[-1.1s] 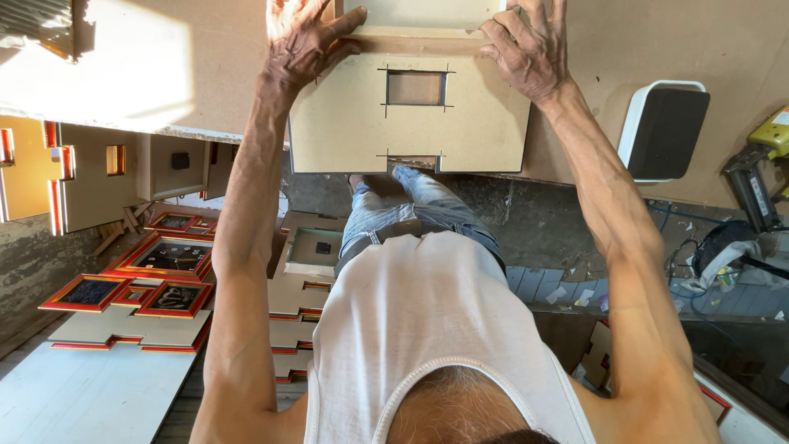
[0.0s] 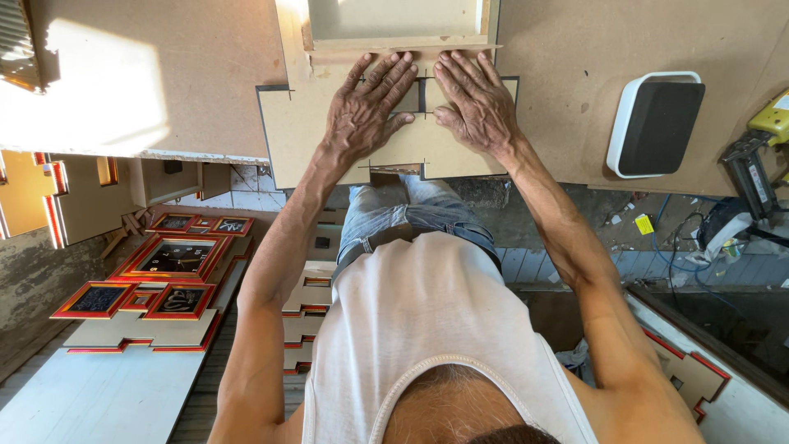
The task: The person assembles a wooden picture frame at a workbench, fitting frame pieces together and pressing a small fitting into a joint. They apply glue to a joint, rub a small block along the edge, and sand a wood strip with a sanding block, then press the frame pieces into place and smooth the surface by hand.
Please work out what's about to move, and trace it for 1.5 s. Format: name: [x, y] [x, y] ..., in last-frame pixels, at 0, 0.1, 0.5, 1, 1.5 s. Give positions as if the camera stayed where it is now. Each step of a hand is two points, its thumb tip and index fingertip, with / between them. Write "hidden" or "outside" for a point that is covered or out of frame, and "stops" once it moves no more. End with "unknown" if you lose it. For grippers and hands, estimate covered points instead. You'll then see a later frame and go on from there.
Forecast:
left hand: [417, 118]/[416, 67] [417, 120]/[416, 69] [399, 127]/[392, 77] [387, 74]/[383, 29] [381, 57]/[380, 32]
right hand: [438, 111]/[439, 64] [444, 109]/[448, 63] [438, 129]/[454, 84] [438, 128]/[453, 83] [432, 128]/[449, 83]

